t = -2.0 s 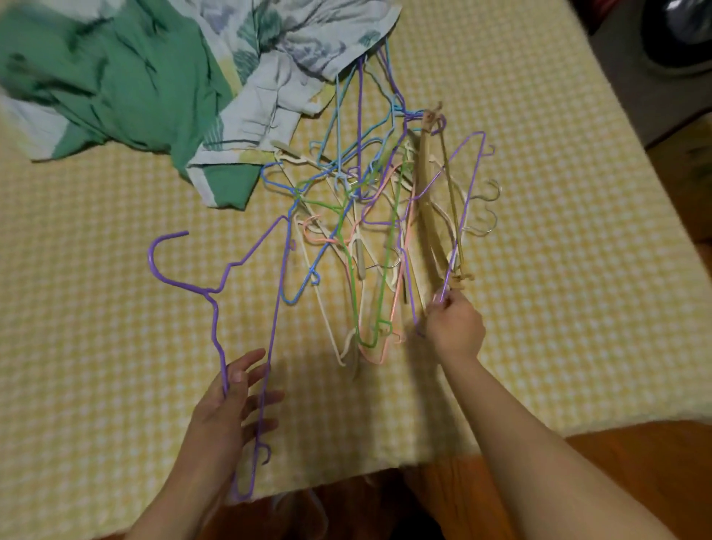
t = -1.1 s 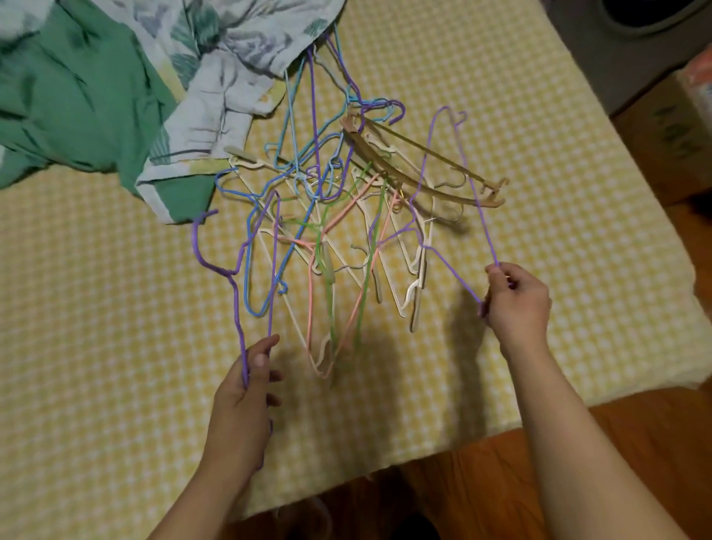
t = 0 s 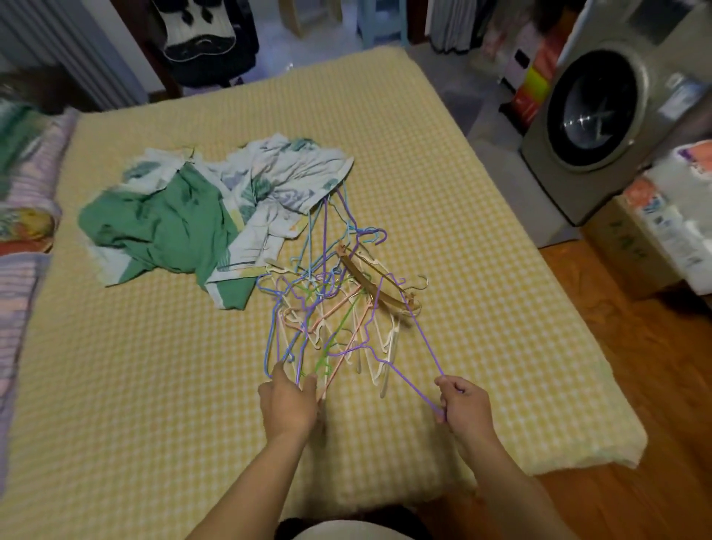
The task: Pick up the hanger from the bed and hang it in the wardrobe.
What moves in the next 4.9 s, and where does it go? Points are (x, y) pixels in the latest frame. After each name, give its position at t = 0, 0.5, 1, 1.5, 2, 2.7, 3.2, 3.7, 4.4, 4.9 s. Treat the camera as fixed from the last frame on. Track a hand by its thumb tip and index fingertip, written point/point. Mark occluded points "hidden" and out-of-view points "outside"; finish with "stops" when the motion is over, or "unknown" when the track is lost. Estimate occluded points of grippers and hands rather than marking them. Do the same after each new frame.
purple hanger: (303, 340) (289, 324) (232, 320) (297, 362) outside hidden hidden hidden hidden hidden
purple hanger: (400, 345) (403, 362) (399, 390) (464, 407) outside hidden hidden hidden hidden hidden
left hand: (311, 373)/(286, 365) (316, 358)/(322, 368) (250, 365)/(250, 378) (288, 406)/(308, 393) outside unknown
right hand: (440, 383)/(434, 387) (450, 399)/(440, 401) (451, 413)/(445, 422) (405, 471)/(393, 465) outside unknown

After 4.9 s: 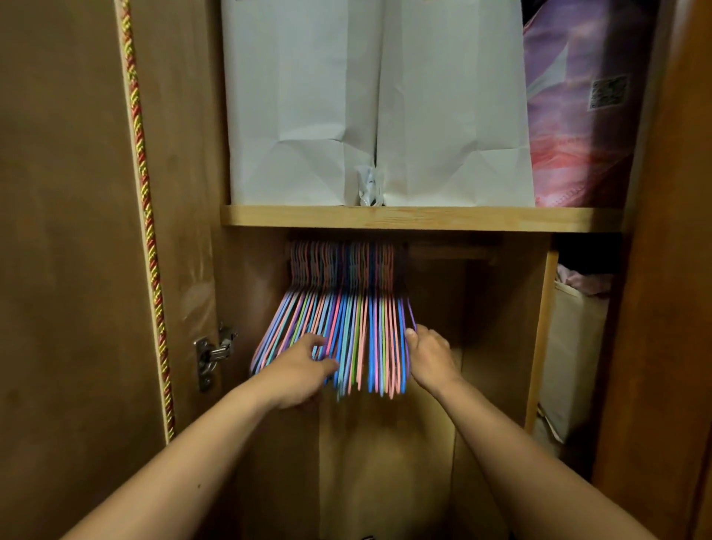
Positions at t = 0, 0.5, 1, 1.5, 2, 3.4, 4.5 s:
left hand: (336, 358)/(329, 341) (327, 376)/(320, 360) outside unknown
right hand: (406, 325)/(403, 339) (392, 336)/(401, 312) outside unknown

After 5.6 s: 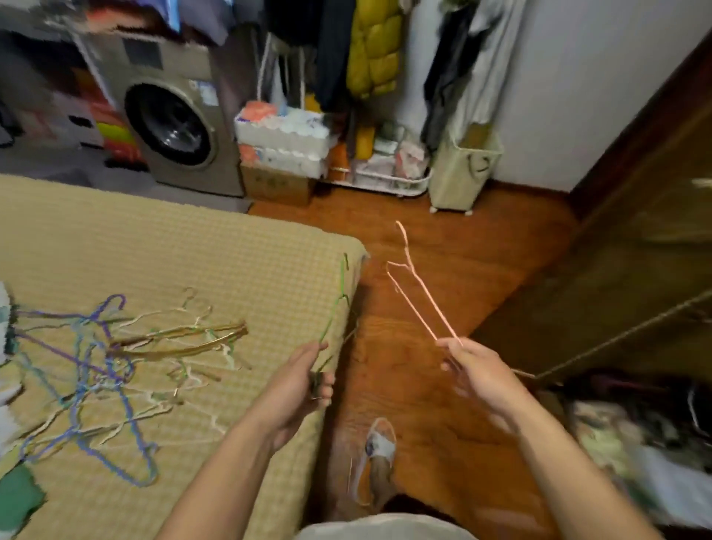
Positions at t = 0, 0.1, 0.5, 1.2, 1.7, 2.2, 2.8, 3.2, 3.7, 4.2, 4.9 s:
green hanger: (337, 323) (414, 321) outside outside outside outside outside outside outside outside hidden
pink hanger: (421, 298) (506, 328) outside outside outside outside outside outside outside outside hidden
left hand: (317, 341)/(331, 343) (382, 341)/(396, 348) outside outside outside outside outside outside outside outside (660, 260)/(677, 266)
right hand: (450, 337)/(432, 341) (518, 361)/(496, 358) outside outside outside outside outside outside outside outside outside/(709, 264)

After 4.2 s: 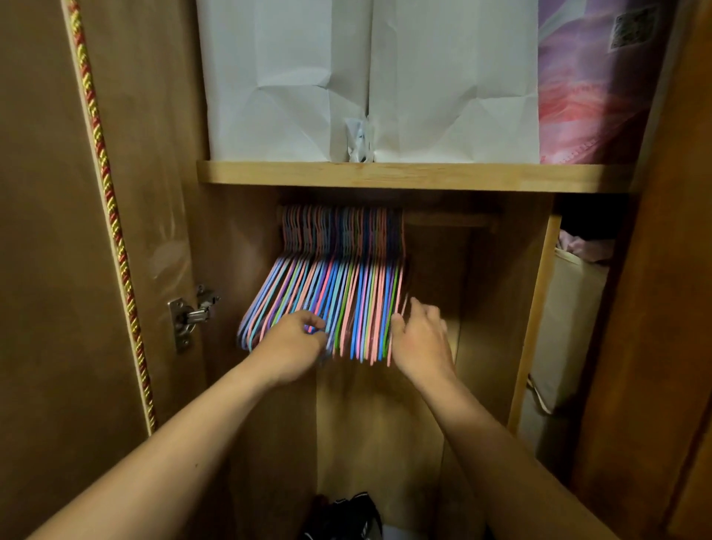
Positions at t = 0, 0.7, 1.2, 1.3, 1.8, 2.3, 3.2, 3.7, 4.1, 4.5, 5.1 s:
right hand: (397, 312)/(407, 299) outside unknown

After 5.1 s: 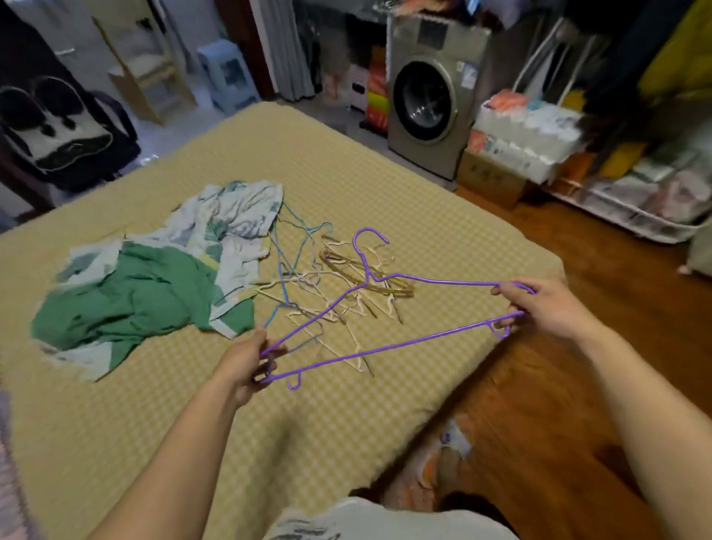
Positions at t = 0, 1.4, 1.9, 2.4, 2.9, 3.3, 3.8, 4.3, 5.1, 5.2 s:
blue hanger: (287, 323) outside hidden hidden hidden hidden hidden hidden hidden hidden
dark purple hanger: (384, 315) outside hidden hidden hidden hidden hidden hidden hidden hidden
left hand: (267, 328)/(284, 346) outside unknown
right hand: (500, 288)/(493, 297) outside unknown

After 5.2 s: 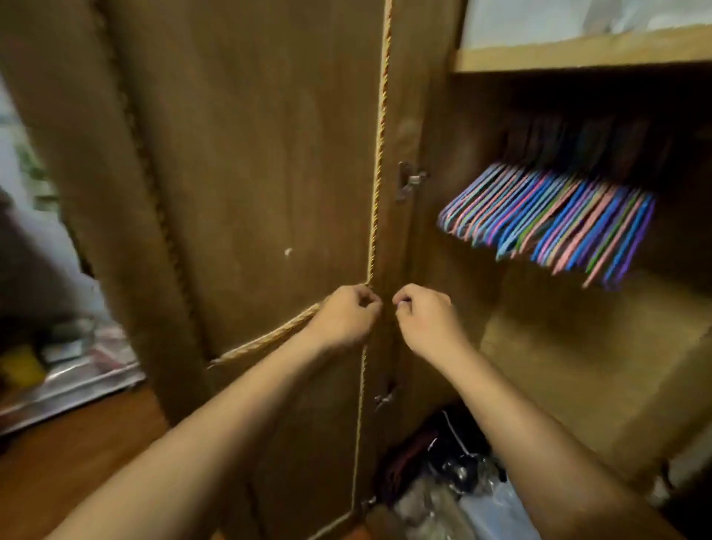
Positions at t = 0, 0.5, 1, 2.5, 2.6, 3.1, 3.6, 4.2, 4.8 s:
right hand: (404, 302)/(394, 302) outside unknown

